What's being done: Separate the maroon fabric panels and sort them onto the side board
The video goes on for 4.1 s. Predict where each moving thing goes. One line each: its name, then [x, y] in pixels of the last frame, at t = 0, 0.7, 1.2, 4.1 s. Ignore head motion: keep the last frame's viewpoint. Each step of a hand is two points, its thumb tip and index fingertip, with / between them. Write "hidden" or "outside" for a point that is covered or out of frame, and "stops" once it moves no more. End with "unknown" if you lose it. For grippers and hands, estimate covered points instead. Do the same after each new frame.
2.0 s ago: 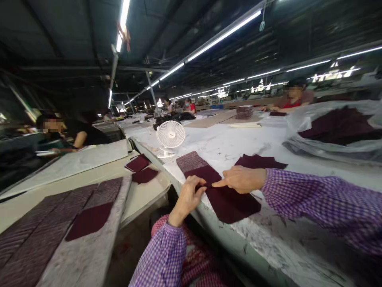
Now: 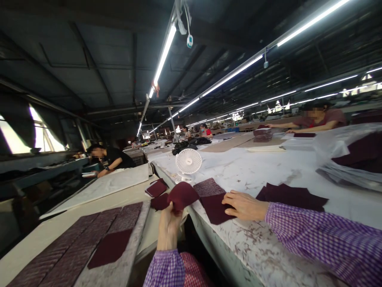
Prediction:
maroon fabric panel: [182, 195] [263, 244] [265, 252] [266, 248]
left hand: [176, 200]/[174, 198] [259, 244]/[262, 246] [249, 218]/[256, 219] [237, 220]/[242, 226]
right hand: [226, 210]/[223, 205] [251, 221]/[238, 204] [263, 211]/[254, 208] unknown

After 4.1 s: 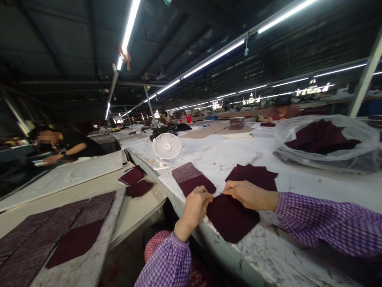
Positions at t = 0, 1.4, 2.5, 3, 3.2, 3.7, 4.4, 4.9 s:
maroon fabric panel: [232, 216] [232, 217] [253, 181] [253, 173] stops
maroon fabric panel: [196, 184] [196, 184] [196, 184] [198, 186] [196, 187] [132, 193] [238, 223] [235, 223]
left hand: [211, 197]/[215, 201] [201, 204]/[204, 207] [207, 192]/[208, 193] [194, 183]/[196, 185] [192, 181]/[193, 184] [139, 186]/[141, 188] [220, 198]/[222, 206] [211, 199]/[214, 195]

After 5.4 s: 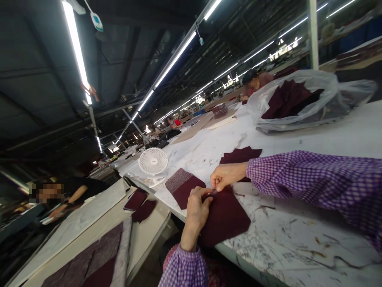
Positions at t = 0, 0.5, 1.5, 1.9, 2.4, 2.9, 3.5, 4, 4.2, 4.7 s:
maroon fabric panel: [224, 215] [220, 217] [226, 215] [227, 214] [226, 211] stops
left hand: [211, 197]/[213, 192] [204, 195]/[207, 194] [208, 195]/[215, 190] [208, 194]/[216, 191] [202, 193]/[208, 185] [207, 195]/[215, 192] [208, 195]/[215, 192] [204, 196]/[212, 197] stops
right hand: [218, 191]/[214, 190] [211, 185]/[209, 186] [220, 185]/[221, 187] [221, 188]/[223, 188] [216, 189]/[209, 181] [219, 184]/[213, 188] [220, 186]/[213, 188] [218, 185]/[213, 190] [217, 184]/[206, 189] [216, 185]/[209, 191]

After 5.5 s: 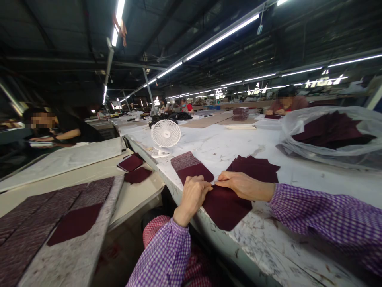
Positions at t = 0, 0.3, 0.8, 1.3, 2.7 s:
maroon fabric panel: [227, 206] [226, 208] [226, 208] [225, 208] [226, 191]
left hand: [212, 186]/[213, 189] [207, 190]/[210, 188] [204, 193]/[206, 191] [197, 194]/[199, 196] [196, 188]/[197, 190]
right hand: [227, 186]/[214, 187] [227, 185]/[214, 187] [229, 186]/[209, 190] [228, 187]/[207, 190] [223, 176]/[223, 175]

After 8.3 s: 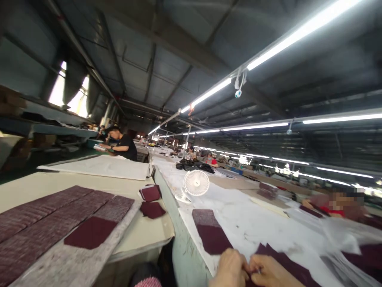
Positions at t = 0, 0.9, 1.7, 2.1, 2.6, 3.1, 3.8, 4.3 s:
maroon fabric panel: [251, 279] outside outside outside outside outside outside outside
left hand: [244, 275]/[249, 273] [244, 273]/[251, 278] [243, 272]/[252, 283] [243, 271]/[256, 280] [242, 271]/[256, 281] [240, 274]/[255, 281] [229, 266]/[230, 277] [221, 266]/[222, 270]
right hand: [255, 276]/[253, 275] [258, 273]/[256, 275] [266, 271]/[256, 272] [262, 275]/[259, 281] [259, 279]/[259, 283] [262, 275]/[254, 275] [258, 282]/[237, 276] [250, 275]/[228, 270]

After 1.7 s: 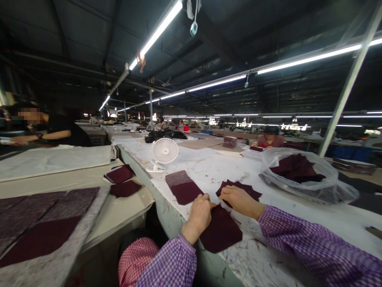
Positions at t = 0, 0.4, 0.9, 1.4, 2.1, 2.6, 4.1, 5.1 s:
maroon fabric panel: [220, 229] [220, 229] [220, 230] [221, 230] [219, 228] [216, 227] [203, 214] [227, 191]
left hand: [211, 206]/[218, 209] [211, 205]/[220, 207] [210, 206]/[220, 207] [209, 208]/[219, 207] [199, 207]/[201, 213] [193, 210]/[195, 212] [199, 212]/[197, 209] [196, 208]/[195, 207]
right hand: [226, 199]/[220, 202] [224, 203]/[222, 206] [222, 205]/[222, 208] [223, 203]/[218, 205] [221, 208]/[207, 211] [215, 207]/[199, 210] unknown

